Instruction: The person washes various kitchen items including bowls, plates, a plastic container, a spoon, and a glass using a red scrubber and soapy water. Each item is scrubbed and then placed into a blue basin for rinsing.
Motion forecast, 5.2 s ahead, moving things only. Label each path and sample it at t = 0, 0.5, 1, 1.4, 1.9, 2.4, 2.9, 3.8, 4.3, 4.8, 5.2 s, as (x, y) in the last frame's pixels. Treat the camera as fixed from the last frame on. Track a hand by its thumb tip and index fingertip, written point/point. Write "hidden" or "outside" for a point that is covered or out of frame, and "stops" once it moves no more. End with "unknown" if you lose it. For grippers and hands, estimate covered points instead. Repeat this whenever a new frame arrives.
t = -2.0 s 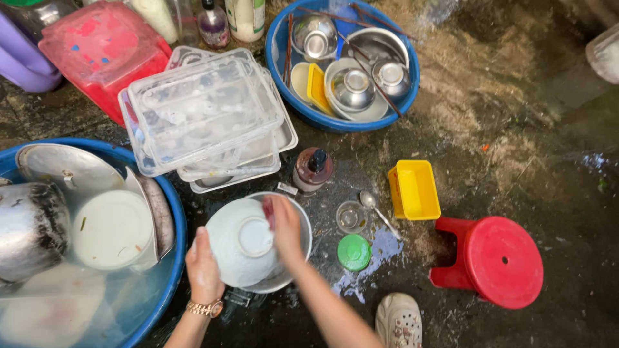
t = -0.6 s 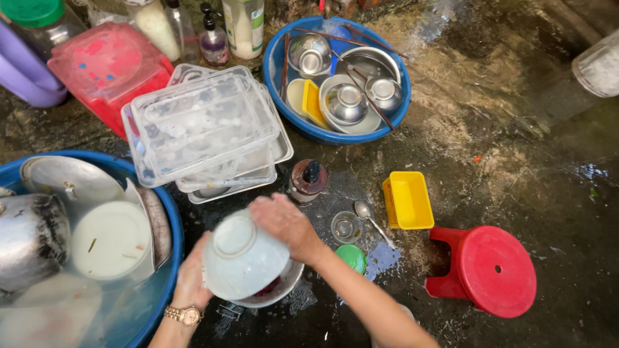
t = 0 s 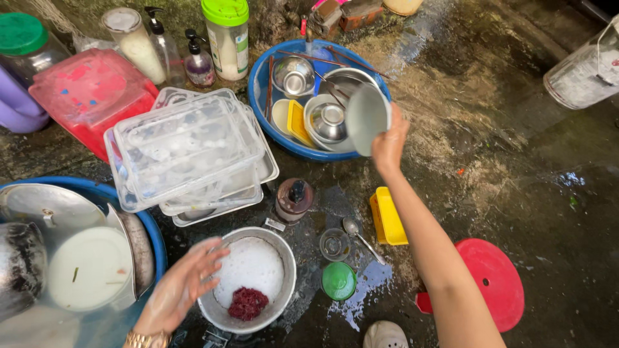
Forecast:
red mesh scrubber: (248, 304) (248, 304) (248, 304) (248, 304) (245, 303) (248, 276) (238, 263) hidden hidden hidden hidden
small white plate: (90, 269) (90, 269) (90, 269) (90, 269) (88, 263) (86, 255) (7, 347) (237, 282) (236, 271) (237, 273) (240, 266)
left hand: (201, 249)/(219, 238) (169, 296)/(185, 286) outside/(21, 332) (69, 297)/(45, 306) (82, 291)/(68, 296) (100, 265)/(102, 266) outside (209, 285)/(214, 280) (208, 282)/(218, 272) (207, 269)/(231, 265) (213, 272)/(223, 267)
right hand: (387, 133)/(392, 101) (366, 125)/(378, 105) (332, 131)/(329, 128) (231, 278)/(224, 270) (234, 309)/(229, 295) (231, 289)/(224, 275) (229, 297)/(219, 267) (226, 288)/(214, 274) (244, 279)/(243, 255) (232, 274)/(233, 251) (246, 286)/(242, 259)

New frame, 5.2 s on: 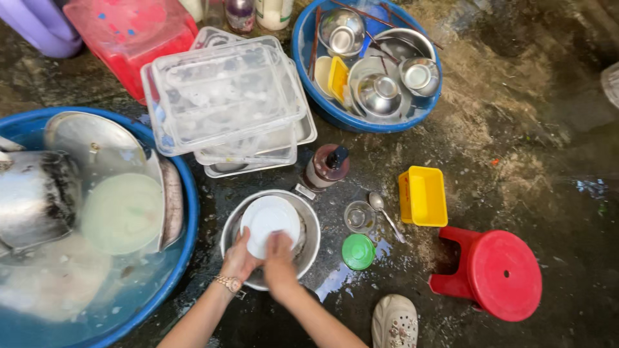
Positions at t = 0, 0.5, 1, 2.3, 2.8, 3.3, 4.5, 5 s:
red mesh scrubber: hidden hidden hidden (244, 248) (252, 226) (265, 186) (287, 231) (287, 231)
small white plate: (270, 225) (274, 231) (269, 222) (250, 229) (251, 234) (250, 232) (356, 141) (421, 109)
left hand: (243, 227)/(251, 224) (244, 229)/(251, 223) (239, 217)/(250, 212) (235, 256)/(235, 237) (234, 262)/(236, 246) (234, 258)/(231, 236) (277, 209)/(298, 209) (210, 258)/(212, 255)
right hand: (275, 245)/(275, 218) (265, 244)/(271, 228) (262, 264)/(259, 228) (241, 240)/(238, 224) (248, 208)/(242, 202) (256, 180)/(256, 172) (384, 157)/(373, 142) (434, 108)/(444, 106)

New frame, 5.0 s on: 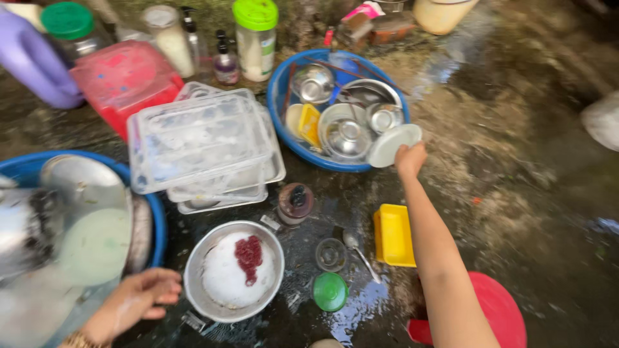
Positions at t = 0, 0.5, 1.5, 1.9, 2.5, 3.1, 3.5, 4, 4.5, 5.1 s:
red mesh scrubber: (249, 256) (249, 256) (247, 250) (236, 245) (227, 247) (205, 278) (218, 266) (201, 296) (201, 316) (230, 281)
small white plate: (395, 145) (367, 141) (351, 137) (351, 137) hidden hidden hidden hidden hidden hidden
ceramic bowl with red ring and leaf pattern: (95, 247) (95, 247) (71, 257) (94, 259) outside (162, 297) (198, 302) (180, 292) (190, 298) (193, 296)
left hand: (172, 281)/(177, 278) (98, 276)/(93, 283) (70, 285)/(57, 263) (107, 286)/(105, 290) (25, 314)/(20, 275) (156, 300)/(151, 283) (175, 300)/(177, 282) (168, 297)/(164, 280) (165, 289)/(173, 272) (168, 282)/(173, 266)
right hand: (407, 144)/(417, 142) (376, 147)/(387, 145) (253, 269)/(236, 258) (240, 266)/(230, 252) (235, 269)/(219, 259) (221, 289)/(220, 283) (211, 280)/(208, 261) (199, 299)/(195, 286) (217, 330)/(195, 311) (233, 302)/(214, 302)

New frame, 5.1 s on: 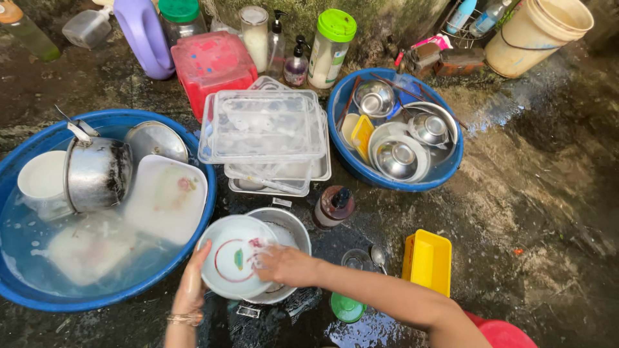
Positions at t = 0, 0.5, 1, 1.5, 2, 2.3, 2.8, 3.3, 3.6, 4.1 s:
red mesh scrubber: (261, 259) (253, 235) (247, 214) (237, 251) (252, 229) (240, 274) (257, 252) (268, 238) (270, 263) (220, 268)
ceramic bowl with red ring and leaf pattern: (238, 256) (246, 242) (247, 241) (259, 245) (252, 248) (252, 250) (255, 249) (220, 263) (210, 263) (236, 256)
left hand: (207, 245)/(211, 233) (229, 249)/(219, 235) (223, 245)/(221, 227) (223, 247)/(223, 232) (216, 253)/(214, 236) (217, 244)/(224, 238) (205, 251)/(227, 244) (168, 264)/(189, 254) (161, 267)/(181, 257) (191, 256)/(212, 250)
right hand: (261, 278)/(245, 273) (280, 270)/(258, 264) (272, 233)/(252, 217) (248, 263)/(233, 240) (254, 241)/(233, 223) (251, 298)/(236, 289) (279, 215)/(269, 220) (264, 268)/(263, 249) (261, 276)/(259, 266) (216, 269)/(211, 244)

